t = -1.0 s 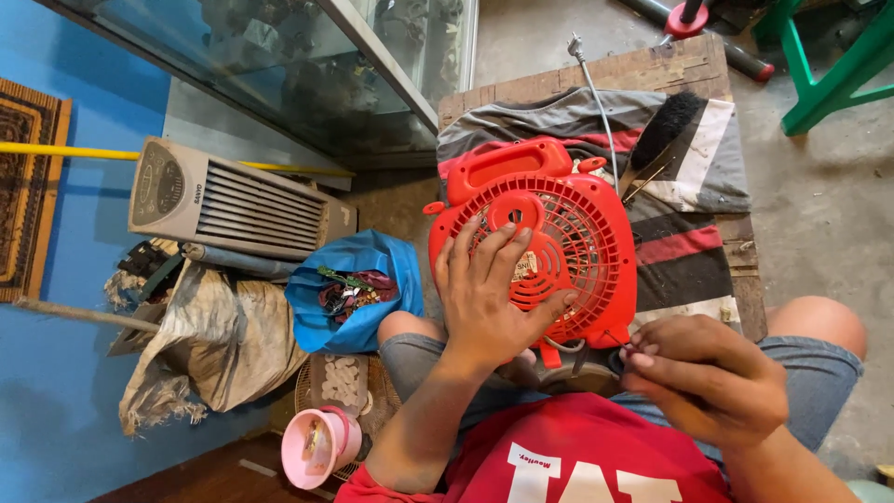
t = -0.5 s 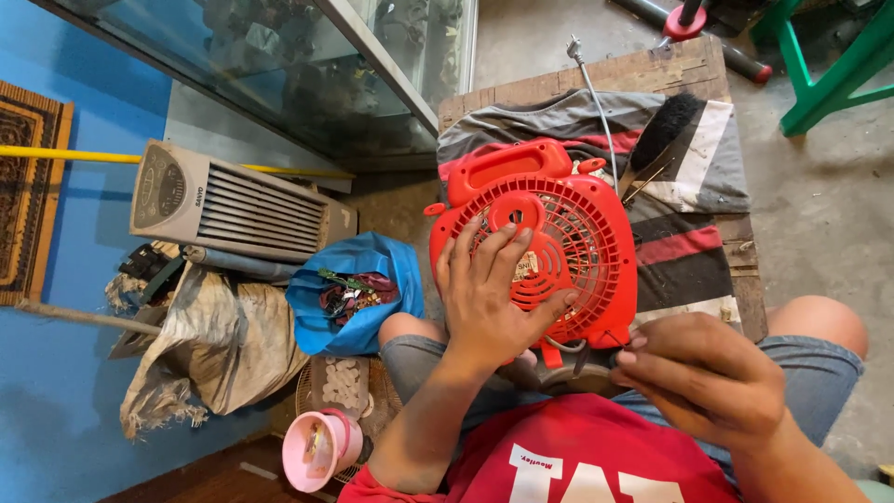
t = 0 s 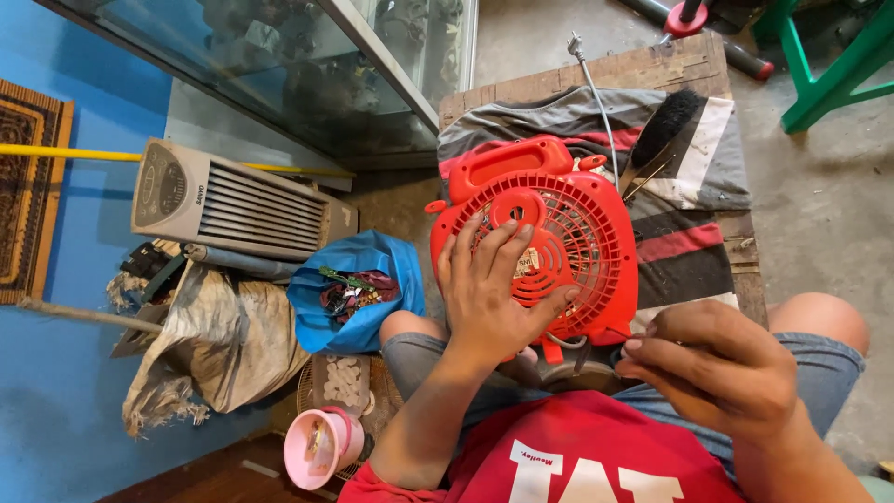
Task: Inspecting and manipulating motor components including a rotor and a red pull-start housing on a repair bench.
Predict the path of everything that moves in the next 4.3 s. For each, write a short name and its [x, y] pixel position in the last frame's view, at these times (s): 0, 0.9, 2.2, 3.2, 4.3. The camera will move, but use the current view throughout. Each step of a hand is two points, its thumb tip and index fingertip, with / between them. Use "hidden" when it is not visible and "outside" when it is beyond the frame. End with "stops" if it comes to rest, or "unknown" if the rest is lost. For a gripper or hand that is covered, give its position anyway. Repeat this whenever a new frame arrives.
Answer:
red plastic fan housing with grille and handle: [539, 246] [535, 246] [561, 242] [530, 255] [535, 250]
long thin screwdriver: [623, 337] [620, 332] hidden [629, 394] [680, 314]
left hand: [575, 290]/[529, 235] [572, 291]/[525, 234] [566, 280]/[471, 176] [560, 314]/[529, 168] [585, 318]/[573, 209]
right hand: [624, 368]/[632, 346] [668, 358]/[649, 343] [653, 253]/[638, 241] [594, 307]/[591, 335] [816, 318]/[771, 340]

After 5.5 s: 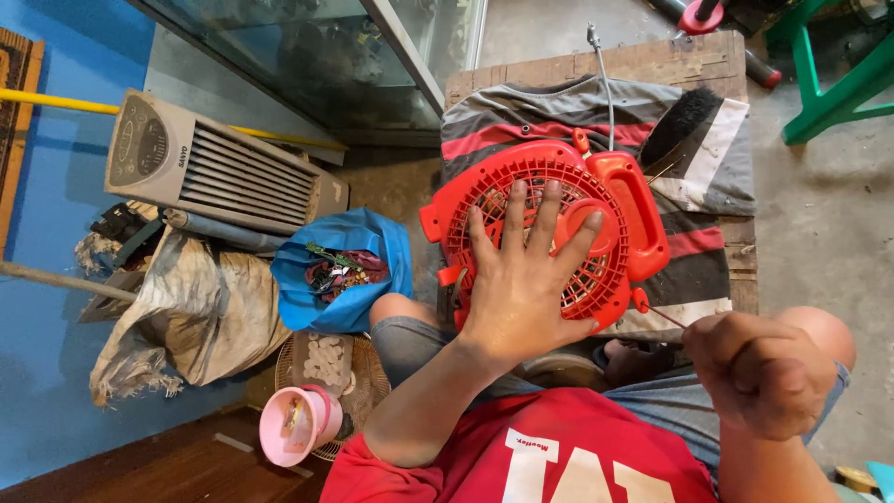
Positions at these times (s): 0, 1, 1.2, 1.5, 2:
red plastic fan housing with grille and handle: [548, 238] [545, 239] [545, 240] [540, 242] [534, 257]
long thin screwdriver: [677, 324] [710, 312] [705, 308] [665, 308] [571, 279]
left hand: [606, 319]/[598, 212] [603, 321]/[594, 215] [606, 318]/[594, 214] [613, 338]/[604, 221] [584, 272]/[576, 246]
right hand: [788, 371]/[759, 388] [792, 306]/[777, 291] [749, 291]/[763, 303] [653, 306]/[672, 258] [579, 287]/[566, 262]

